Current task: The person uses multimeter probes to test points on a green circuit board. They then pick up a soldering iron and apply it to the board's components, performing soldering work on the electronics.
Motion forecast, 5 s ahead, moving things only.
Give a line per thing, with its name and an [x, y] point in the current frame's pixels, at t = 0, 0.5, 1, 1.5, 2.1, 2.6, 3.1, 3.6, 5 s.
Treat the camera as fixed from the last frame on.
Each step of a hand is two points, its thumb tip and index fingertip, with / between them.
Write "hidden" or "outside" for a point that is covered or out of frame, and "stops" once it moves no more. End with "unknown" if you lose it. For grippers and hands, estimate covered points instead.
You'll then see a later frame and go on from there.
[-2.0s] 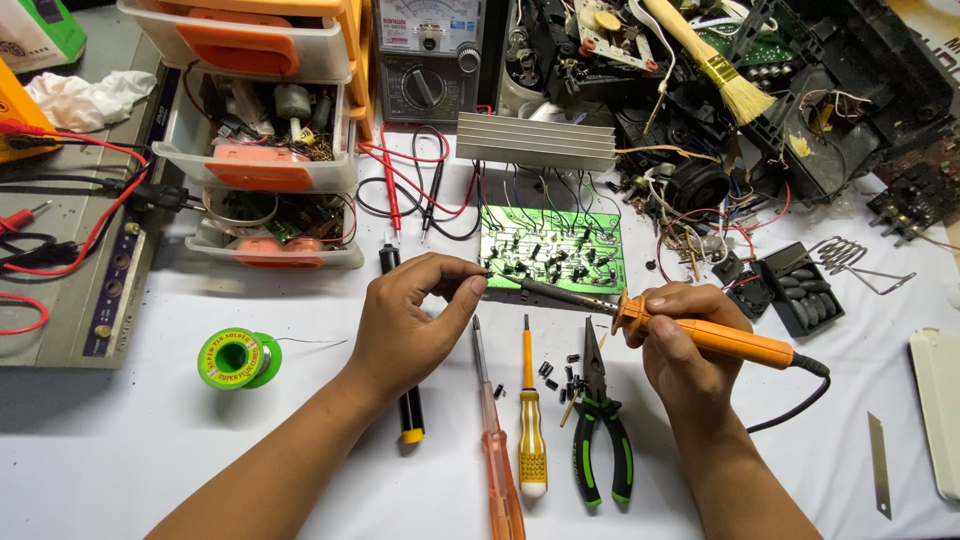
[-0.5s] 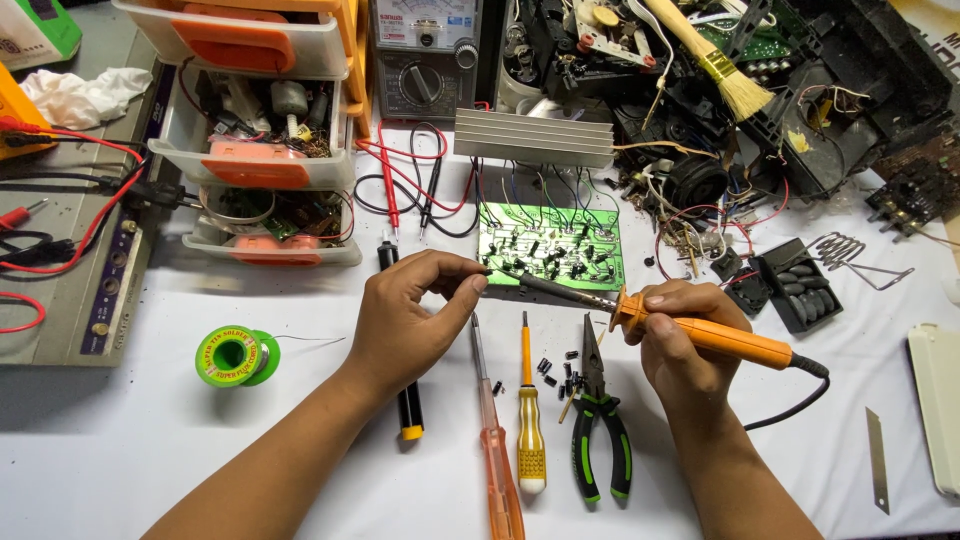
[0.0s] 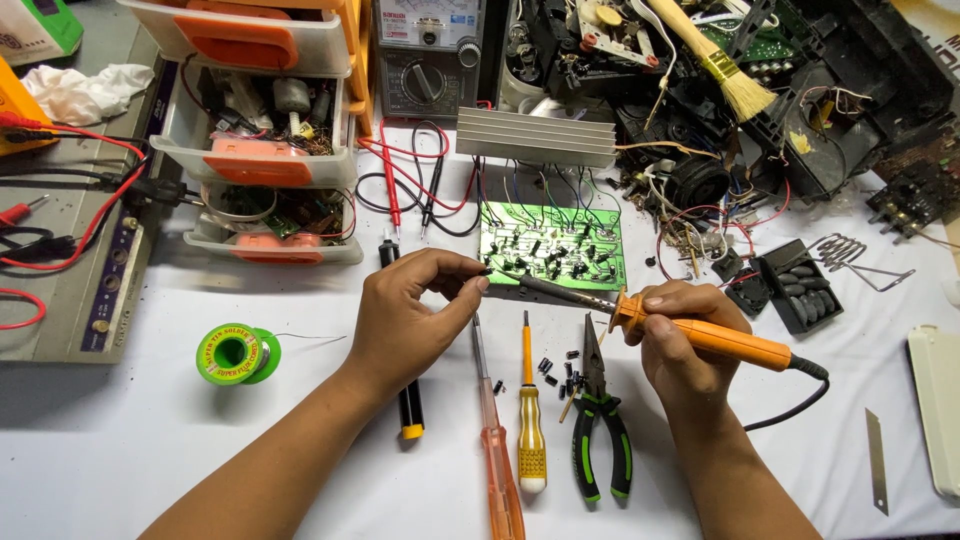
orange soldering iron: [663, 321] [673, 321] [845, 244] [823, 256] [784, 271] [770, 275] [768, 279] [761, 282] [742, 327]
small black capacitor: [489, 270] [488, 271] [483, 261] [511, 229] [548, 203] [548, 214] [558, 231] [543, 245] hidden
left hand: [480, 280]/[482, 271] [479, 278]/[481, 270] [474, 271]/[478, 258] [497, 230]/[508, 215] [538, 207]/[542, 202] [536, 215]/[538, 214] [550, 232]/[550, 231] [535, 246]/[532, 244] [535, 267]/[529, 266]
right hand: [655, 326]/[654, 313] [666, 322]/[666, 312] [833, 254]/[853, 229] [819, 256]/[825, 232] [779, 277]/[787, 251] [766, 284]/[774, 260] [765, 288]/[772, 265] [757, 288]/[767, 266] [735, 332]/[739, 312]

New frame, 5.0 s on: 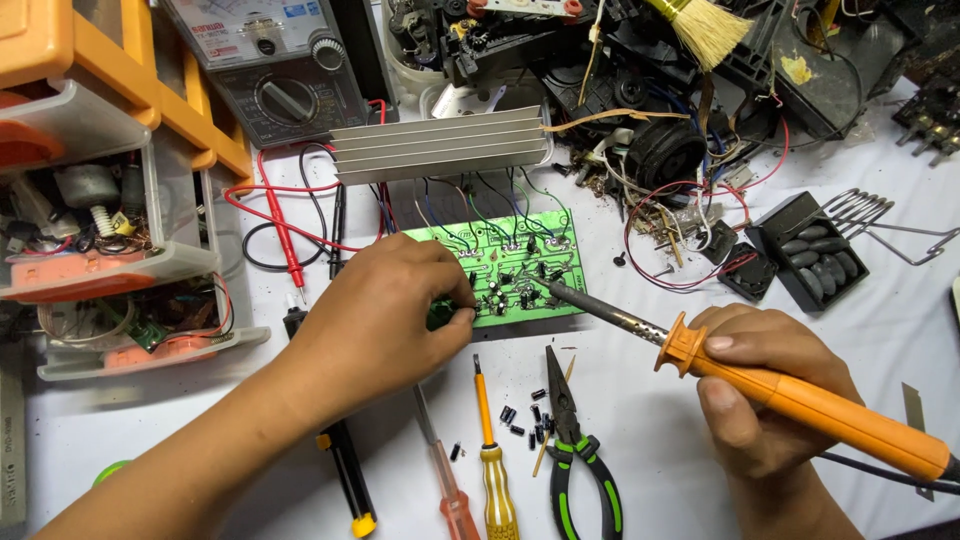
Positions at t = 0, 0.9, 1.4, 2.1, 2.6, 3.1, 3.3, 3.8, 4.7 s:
orange soldering iron: [726, 368] [660, 405] [630, 406] [622, 407] [612, 406] [609, 406] [603, 408] stops
right hand: [717, 377]/[723, 345] [633, 402]/[630, 379] [611, 399]/[611, 381] [602, 404]/[605, 380] [593, 405]/[597, 379] [588, 409]/[595, 382] [581, 414]/[592, 384] stops

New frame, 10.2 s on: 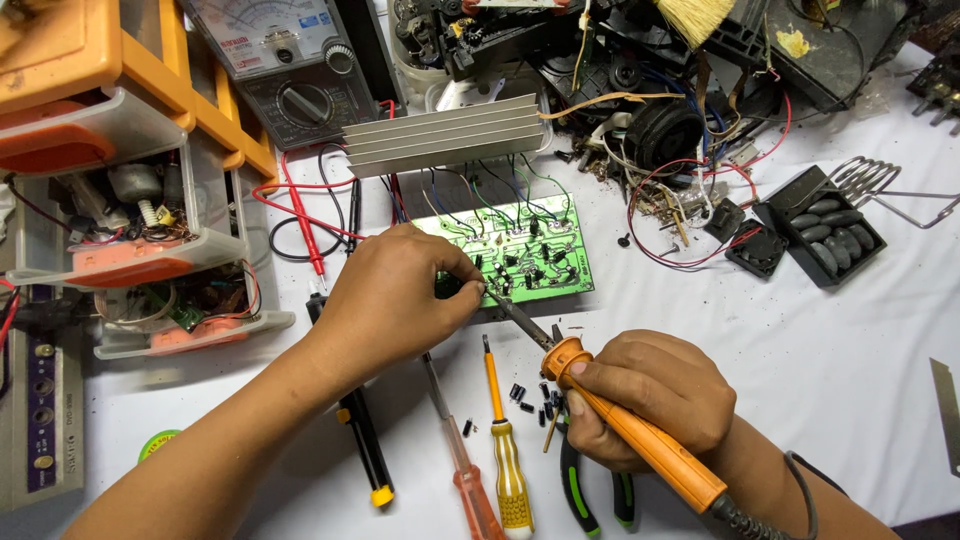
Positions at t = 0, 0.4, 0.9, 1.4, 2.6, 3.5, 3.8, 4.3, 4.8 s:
orange soldering iron: [590, 387] [590, 387] [590, 386] [591, 387] [589, 386] [603, 396] [693, 410] [734, 346] [730, 339]
right hand: [578, 389]/[579, 366] [579, 391]/[577, 368] [577, 388]/[579, 366] [578, 389]/[577, 367] [578, 389]/[574, 364] [595, 394]/[589, 370] [672, 414]/[690, 388] [726, 347]/[739, 326] [724, 339]/[738, 319]

